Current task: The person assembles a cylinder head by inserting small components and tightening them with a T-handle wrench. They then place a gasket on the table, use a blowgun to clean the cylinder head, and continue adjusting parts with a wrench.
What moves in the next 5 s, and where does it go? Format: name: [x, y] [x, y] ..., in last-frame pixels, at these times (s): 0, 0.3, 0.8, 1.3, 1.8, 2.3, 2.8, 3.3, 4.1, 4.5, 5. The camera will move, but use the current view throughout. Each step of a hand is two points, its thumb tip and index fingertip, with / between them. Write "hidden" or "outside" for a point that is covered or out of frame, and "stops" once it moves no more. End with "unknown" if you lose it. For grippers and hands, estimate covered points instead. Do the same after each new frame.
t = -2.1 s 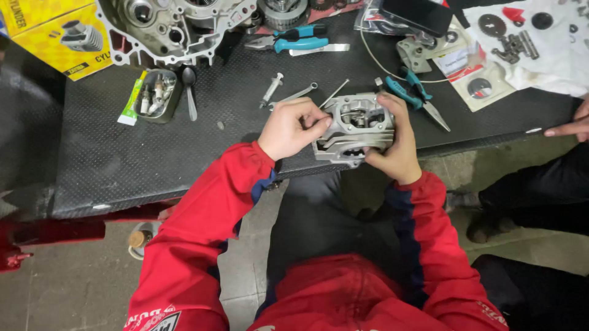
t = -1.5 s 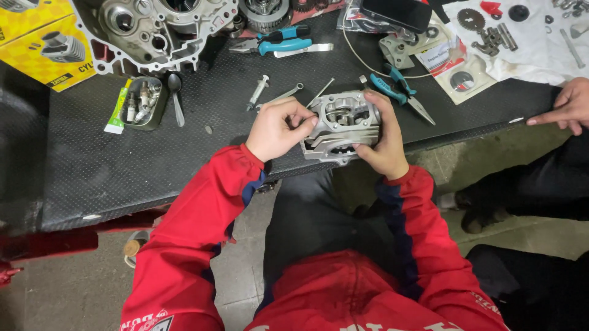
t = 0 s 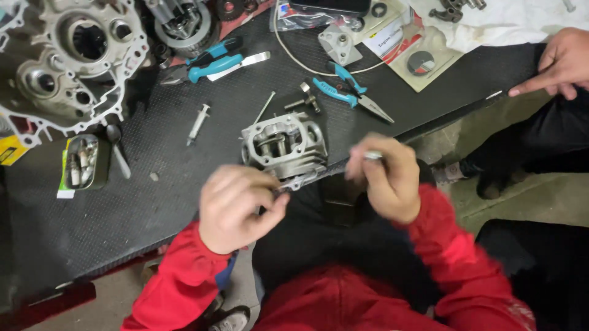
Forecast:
small combination wrench: [373, 156] [322, 128] [341, 133] [339, 143] [374, 78] [393, 99] stops
steel rocker arm: [309, 97] [309, 97] [309, 97] [309, 97] [309, 97] [310, 104] [311, 74] [303, 100] [287, 147] [283, 151] [285, 151]
short steel rocker shaft: [294, 104] [294, 104] [294, 104] [294, 104] [294, 104] [273, 84] [295, 92] [296, 102] [324, 121] [327, 122] [332, 121]
left hand: [287, 195]/[266, 202] [290, 178]/[285, 139] [299, 180]/[284, 142] [281, 168]/[272, 119] [279, 103]/[277, 91] [277, 99]/[271, 95] [292, 96]/[306, 96] [299, 103]/[305, 102] [289, 150]/[288, 141] [277, 149]/[272, 145] [281, 152]/[283, 148]
right hand: [367, 158]/[357, 153] [329, 131]/[330, 122] [346, 140]/[346, 131] [345, 145]/[347, 138] [380, 89]/[382, 76] [313, 115]/[313, 103] [320, 84]/[325, 73] [313, 103]/[314, 91] [330, 122]/[322, 108] [330, 121]/[334, 107] [336, 118]/[342, 107]

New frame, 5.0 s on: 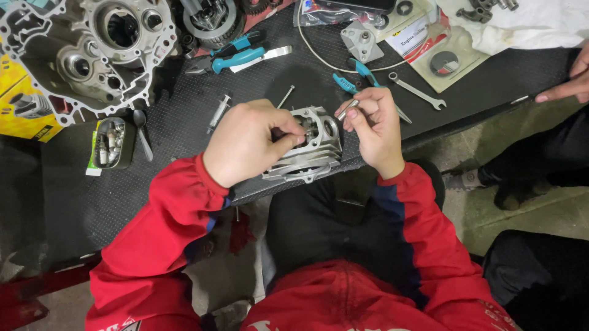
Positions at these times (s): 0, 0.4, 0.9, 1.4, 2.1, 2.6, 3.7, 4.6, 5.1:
aluminium cylinder head: [307, 145] [307, 145] [307, 145] [307, 145] [307, 145] [307, 145] [309, 151] [307, 149] [290, 149]
steel rocker arm: [300, 138] [304, 138] [304, 139] [302, 136] [300, 135] [298, 135] [294, 137] [303, 142] [288, 171]
short steel rocker shaft: [348, 109] [352, 105] [357, 102] [344, 102] [306, 101] [297, 107] hidden hidden hidden
left hand: [296, 139]/[298, 135] [302, 142]/[305, 135] [299, 144]/[300, 135] [300, 140]/[305, 131] [301, 142]/[295, 129] [300, 144]/[289, 133] [296, 143]/[286, 138] [304, 178]/[293, 114] [290, 187]/[278, 163]
right hand: [352, 109]/[358, 98] [364, 99]/[363, 90] [367, 97]/[361, 89] [355, 104]/[355, 92] [320, 90]/[312, 90] [301, 101]/[293, 102] [311, 110]/[309, 113] [316, 110]/[313, 118] [309, 145]/[308, 137]

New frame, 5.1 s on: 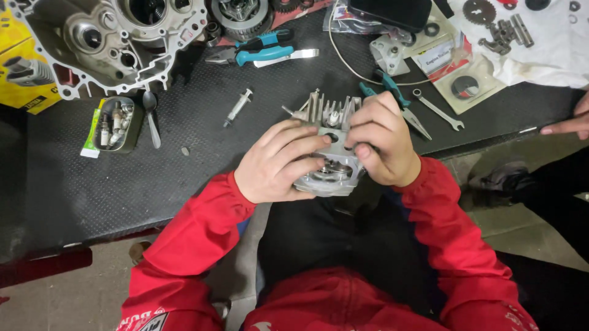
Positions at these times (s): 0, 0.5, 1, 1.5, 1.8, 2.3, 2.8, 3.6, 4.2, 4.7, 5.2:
aluminium cylinder head: [329, 147] [321, 144] [315, 158] [298, 142] [289, 152] [312, 144] [346, 149] [335, 179] [345, 126] [330, 139] [327, 141]
steel rocker arm: [339, 168] [332, 168] [326, 182] [325, 144] [323, 151] [346, 156] [345, 179] [350, 159] [354, 144] [344, 151] [342, 149]
long thin steel bolt: [306, 102] [306, 102] [306, 102] [306, 102] [306, 102] [306, 102] [306, 102] [306, 102] [340, 49] [365, 74] [365, 84]
left hand: [322, 185]/[322, 159] [317, 192]/[303, 155] [308, 189]/[280, 170] [317, 173]/[282, 135] [295, 181]/[267, 126] [141, 106]/[129, 98] [370, 84]/[379, 67] [320, 107]/[321, 81] [337, 25]/[338, 17] [370, 47]/[382, 25] [374, 64]/[385, 48]
right hand: [354, 145]/[350, 138] [355, 227]/[332, 139] [340, 243]/[319, 157] [346, 176]/[340, 104] [337, 182]/[335, 117] [346, 181]/[360, 125] [356, 191]/[364, 154] [366, 206]/[362, 201] [354, 176]/[375, 113] [345, 181]/[366, 123] [343, 182]/[367, 119]

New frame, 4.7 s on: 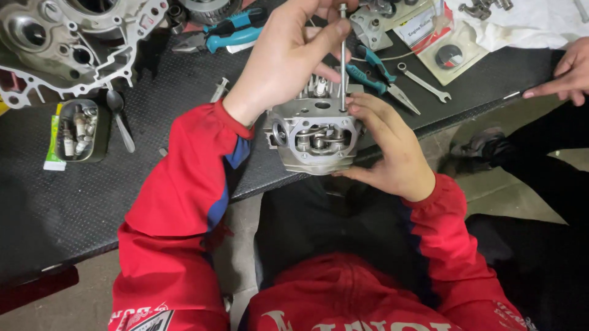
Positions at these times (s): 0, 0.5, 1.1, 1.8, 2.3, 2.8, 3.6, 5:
aluminium cylinder head: [316, 131] [313, 132] [312, 131] [313, 132] [312, 133] [317, 124] [328, 132] [293, 133]
steel rocker arm: [329, 141] [328, 139] [326, 139] [326, 139] [325, 140] [331, 136] [335, 131] [303, 121]
long thin steel bolt: [343, 58] [345, 68] [340, 57] [340, 60] [342, 66] [338, 46] hidden [504, 26]
left hand: [346, 29]/[355, 4] [352, 46]/[361, 29] [344, 18]/[350, 24] [347, 26]/[355, 19] [351, 41]/[355, 28] [337, 4]/[349, 3] unknown
right hand: [335, 171]/[350, 110] [333, 172]/[350, 106] [333, 170]/[349, 106] [333, 169]/[347, 106] [331, 170]/[343, 109] [339, 166]/[351, 104] [338, 173]/[349, 107] [333, 118]/[330, 108]

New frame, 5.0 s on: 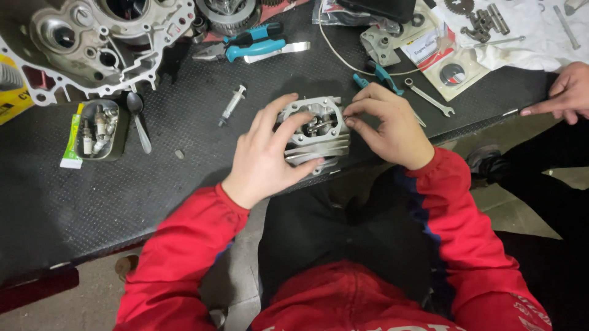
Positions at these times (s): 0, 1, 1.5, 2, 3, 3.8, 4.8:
aluminium cylinder head: [315, 133] [317, 129] [318, 130] [316, 130] [314, 138] [322, 133] [328, 133]
finned aluminium side cover: [380, 46] [380, 46] [380, 46] [380, 46] [380, 46] [394, 54] [400, 11]
left hand: [318, 163]/[309, 121] [324, 154]/[302, 121] [326, 157]/[302, 123] [324, 155]/[305, 121] [312, 165]/[293, 104] [385, 46]/[398, 47] [389, 33]/[412, 3]
right hand: [350, 121]/[348, 111] [349, 134]/[348, 124] [351, 131]/[351, 121] [350, 132]/[349, 121] [342, 175]/[333, 94] [331, 160]/[349, 87] [341, 159]/[351, 87]

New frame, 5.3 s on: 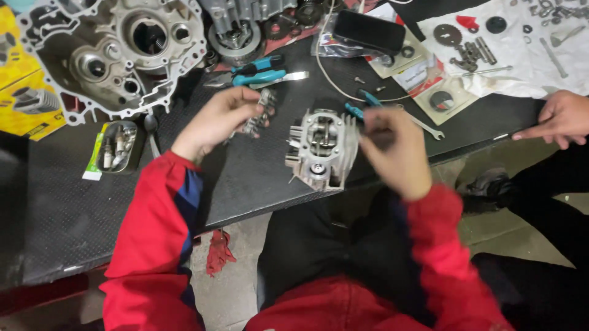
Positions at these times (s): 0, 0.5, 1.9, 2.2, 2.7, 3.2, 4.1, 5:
aluminium cylinder head: [322, 147] [313, 135] [305, 124] stops
steel rocker arm: [323, 143] [318, 128] [312, 122] stops
finned aluminium side cover: [259, 113] [252, 115] [293, 184] [303, 174] [297, 146] [299, 145] [299, 139] [299, 139]
left hand: [260, 106]/[265, 98] [258, 125]/[260, 106] [273, 185]/[268, 184] [286, 179]/[277, 166] [284, 147]/[276, 133] [287, 146]/[277, 132] [287, 144]/[278, 123] [285, 147]/[281, 126]
right hand: [355, 150]/[357, 112] [317, 150]/[343, 84] [318, 189]/[318, 186] [321, 181]/[324, 171] [310, 158]/[322, 148] [310, 155]/[322, 146] [315, 151]/[325, 138] [317, 147]/[327, 138]

